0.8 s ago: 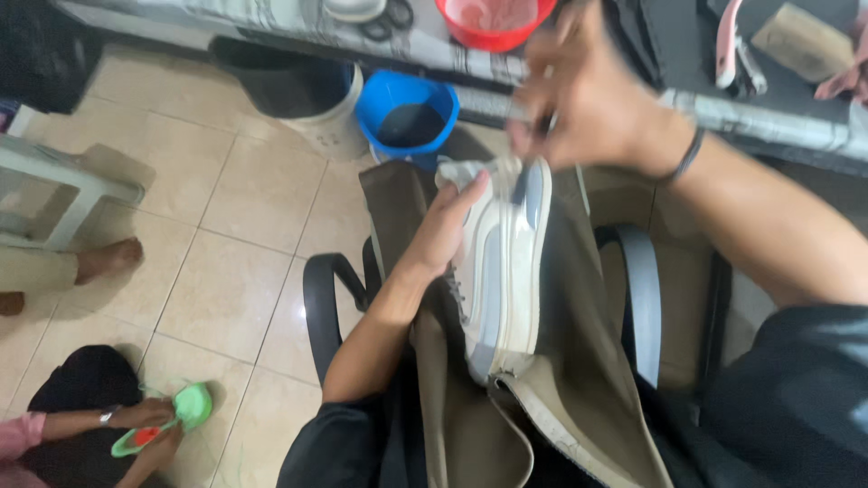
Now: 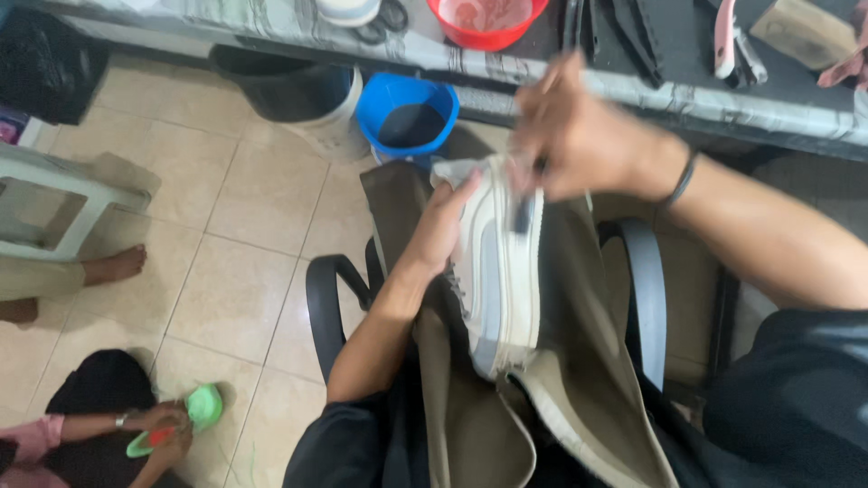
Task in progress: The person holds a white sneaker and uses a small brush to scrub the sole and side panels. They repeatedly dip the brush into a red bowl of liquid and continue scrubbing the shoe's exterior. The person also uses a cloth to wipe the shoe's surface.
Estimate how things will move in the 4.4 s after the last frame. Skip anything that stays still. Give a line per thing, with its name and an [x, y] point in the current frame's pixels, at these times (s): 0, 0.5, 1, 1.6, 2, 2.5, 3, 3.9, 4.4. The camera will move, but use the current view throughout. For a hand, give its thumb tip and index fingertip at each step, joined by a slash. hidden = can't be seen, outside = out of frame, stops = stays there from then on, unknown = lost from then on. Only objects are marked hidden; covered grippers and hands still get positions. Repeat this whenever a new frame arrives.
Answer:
small black brush: [530, 191] [527, 216] [541, 158] [528, 184] [530, 157] [515, 247] [538, 186] [516, 229] [539, 177]
left hand: [483, 170]/[496, 166] [479, 171]/[495, 165] [474, 176]/[490, 167] [483, 176]/[499, 167] [485, 178]/[498, 166] [504, 160]/[505, 178] [497, 157]/[493, 171] [483, 178]/[499, 167] [483, 181]/[495, 172]
right hand: [511, 162]/[539, 171] [513, 168]/[554, 180] [531, 132]/[569, 145] [518, 151]/[554, 168] [516, 131]/[537, 154] [492, 226]/[531, 222] [524, 175]/[561, 177] [496, 188]/[528, 207] [535, 149]/[564, 171]

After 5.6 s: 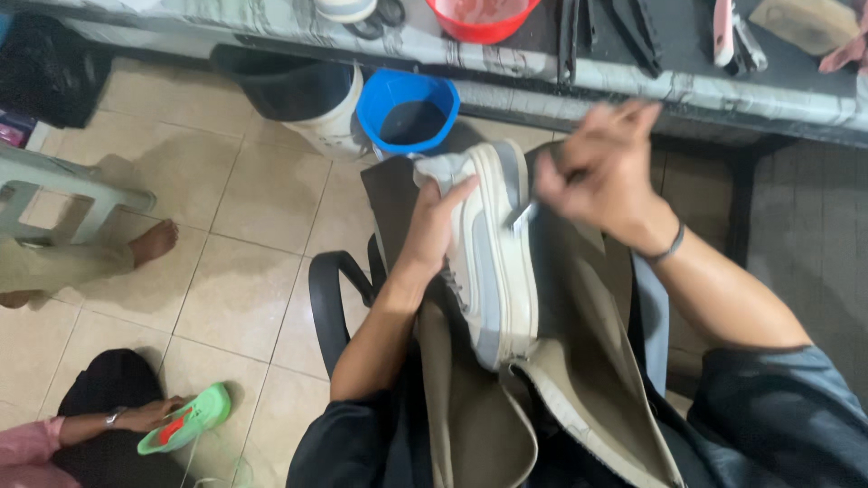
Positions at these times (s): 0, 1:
small black brush: [537, 203] [544, 186]

